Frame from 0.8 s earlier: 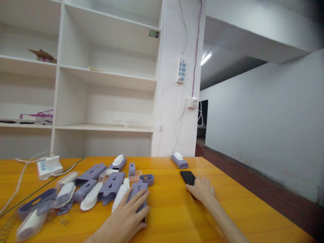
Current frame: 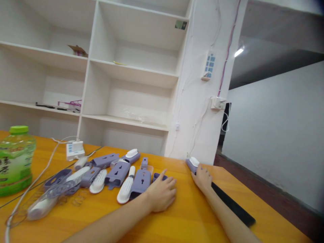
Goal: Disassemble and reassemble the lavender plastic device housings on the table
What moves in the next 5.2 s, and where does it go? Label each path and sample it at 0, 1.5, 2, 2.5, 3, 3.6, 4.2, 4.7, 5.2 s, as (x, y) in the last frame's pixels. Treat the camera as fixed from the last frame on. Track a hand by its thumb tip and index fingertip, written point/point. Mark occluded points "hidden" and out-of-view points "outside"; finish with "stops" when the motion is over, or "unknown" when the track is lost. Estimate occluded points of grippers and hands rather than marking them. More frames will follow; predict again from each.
lavender plastic housing: (193, 167) (184, 225) (184, 225) (192, 211) (188, 230) (178, 215) (178, 214) (179, 211) (175, 208)
white oval brush head: (194, 161) (186, 210) (186, 211) (194, 199) (189, 214) (177, 201) (177, 202) (177, 199) (176, 196)
clear plastic cap: hidden (178, 235) outside (164, 221) (148, 202) stops
small white roller: hidden hidden hidden (177, 205) (172, 231) (163, 220) (165, 225) (162, 232) (149, 215)
left hand: (176, 199)/(175, 193) outside/(171, 205) outside/(169, 218) (145, 209)/(151, 192) outside/(169, 203) (164, 230)/(164, 208) (165, 232)/(165, 216) (155, 237)/(165, 224) (149, 220)/(151, 208)
right hand: (194, 172)/(200, 166) outside/(177, 189) outside/(177, 197) (187, 221)/(188, 186) outside/(178, 193) (172, 230)/(177, 186) (171, 229)/(174, 186) (172, 220)/(175, 185) (177, 221)/(180, 184)

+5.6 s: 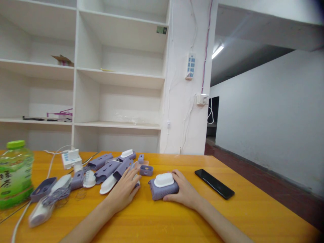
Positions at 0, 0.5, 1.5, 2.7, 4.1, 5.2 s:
lavender plastic housing: (164, 189) (166, 193) (162, 189) (162, 193) (160, 195) (150, 192)
white oval brush head: (164, 180) (163, 183) (160, 186) (160, 187) (159, 186) (149, 182)
small white roller: (140, 184) (137, 172) stops
lavender end cap: hidden (180, 192) (177, 185) (179, 189) (179, 191) (194, 179)
left hand: (137, 185)/(143, 180) (148, 194)/(153, 179) (154, 200)/(154, 177) (156, 208)/(154, 181) (155, 210)/(152, 184) (145, 202)/(142, 180)
right hand: (166, 201)/(168, 174) (171, 205)/(169, 180) unknown

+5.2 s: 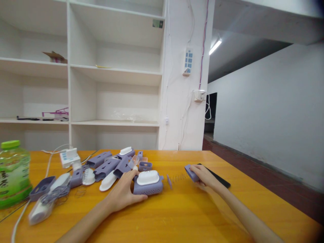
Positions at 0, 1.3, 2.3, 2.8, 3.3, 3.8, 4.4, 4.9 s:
lavender plastic housing: (148, 186) (144, 181) stops
lavender end cap: (192, 173) (190, 189) (181, 187) (168, 198) (165, 204) (164, 201) (163, 201) (178, 175)
metal coil spring: (179, 178) hidden (166, 198) (149, 199) (130, 200) (132, 209) (134, 223) hidden
small lavender slotted plate: (170, 182) (161, 198) (131, 192) (118, 189) (118, 189) (118, 189) (118, 189) hidden
left hand: (144, 196)/(141, 175) (164, 198)/(161, 195) (114, 183)/(119, 178) (161, 206)/(159, 201) (158, 205)/(161, 207) (157, 197)/(155, 209) (160, 199)/(154, 209) (135, 172)/(133, 180)
right hand: (190, 167)/(193, 175) (164, 202)/(164, 203) (178, 207)/(172, 181) (160, 227)/(158, 179) (160, 230)/(154, 184) (159, 221)/(154, 186) (160, 222)/(153, 196) (174, 185)/(174, 166)

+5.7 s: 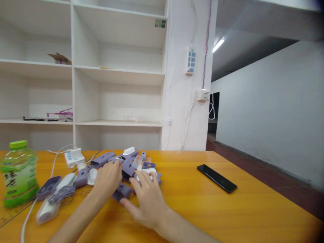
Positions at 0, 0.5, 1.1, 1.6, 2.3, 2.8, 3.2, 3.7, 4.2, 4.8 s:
lavender plastic housing: (152, 180) (148, 178) (173, 212) (167, 218) (168, 221) (169, 216) (167, 217) (167, 217) (172, 194) (160, 180)
white oval brush head: (149, 173) (142, 176) (174, 198) (168, 205) (168, 202) (171, 200) (171, 200) (172, 200) (151, 188) (144, 182)
left hand: (122, 165)/(120, 169) (127, 194)/(133, 175) (173, 219)/(171, 187) (163, 233)/(165, 182) (167, 225)/(165, 185) (169, 221)/(164, 180) (166, 220)/(166, 185) (162, 217)/(163, 187) (145, 194)/(147, 179) (167, 218)/(174, 191)
right hand: (123, 202)/(128, 180) (137, 177)/(148, 163) (177, 222)/(179, 181) (175, 234)/(168, 181) (169, 231)/(164, 183) outside/(170, 180) outside/(169, 180) outside/(168, 181) (170, 214)/(174, 179) (172, 193)/(167, 180)

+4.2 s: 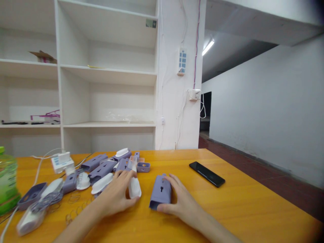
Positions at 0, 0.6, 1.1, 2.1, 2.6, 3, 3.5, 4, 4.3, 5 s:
black smartphone: (207, 174) (207, 174) (207, 174) (201, 175) (198, 173) (196, 171) (190, 169) stops
lavender plastic housing: (161, 192) (149, 179) (140, 174) stops
white oval brush head: (135, 188) (122, 183) stops
left hand: (135, 195)/(137, 180) (156, 216)/(163, 189) (145, 191)/(151, 189) stops
right hand: (159, 212)/(165, 177) (161, 192)/(158, 179) (185, 173)/(183, 172) (198, 175)/(204, 172) (196, 175)/(202, 171) (196, 175)/(199, 168) (193, 175)/(193, 164) stops

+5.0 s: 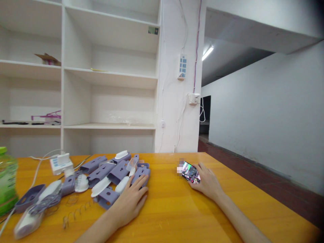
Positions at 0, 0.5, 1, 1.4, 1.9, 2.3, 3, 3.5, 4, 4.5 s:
black smartphone: (190, 173) (190, 174) (199, 172) (206, 176) (210, 178) stops
left hand: (144, 195)/(150, 194) (144, 195)/(149, 194) (143, 194)/(151, 183) (142, 192)/(151, 178) (156, 220)/(164, 197) (157, 224)/(164, 202) (156, 225)/(162, 201) (157, 225)/(163, 203) (155, 221)/(161, 200) (158, 220)/(155, 217)
right hand: (192, 180)/(192, 167) (191, 180)/(192, 167) (198, 176)/(204, 172) (202, 173)/(209, 172) (167, 205)/(164, 186) unknown

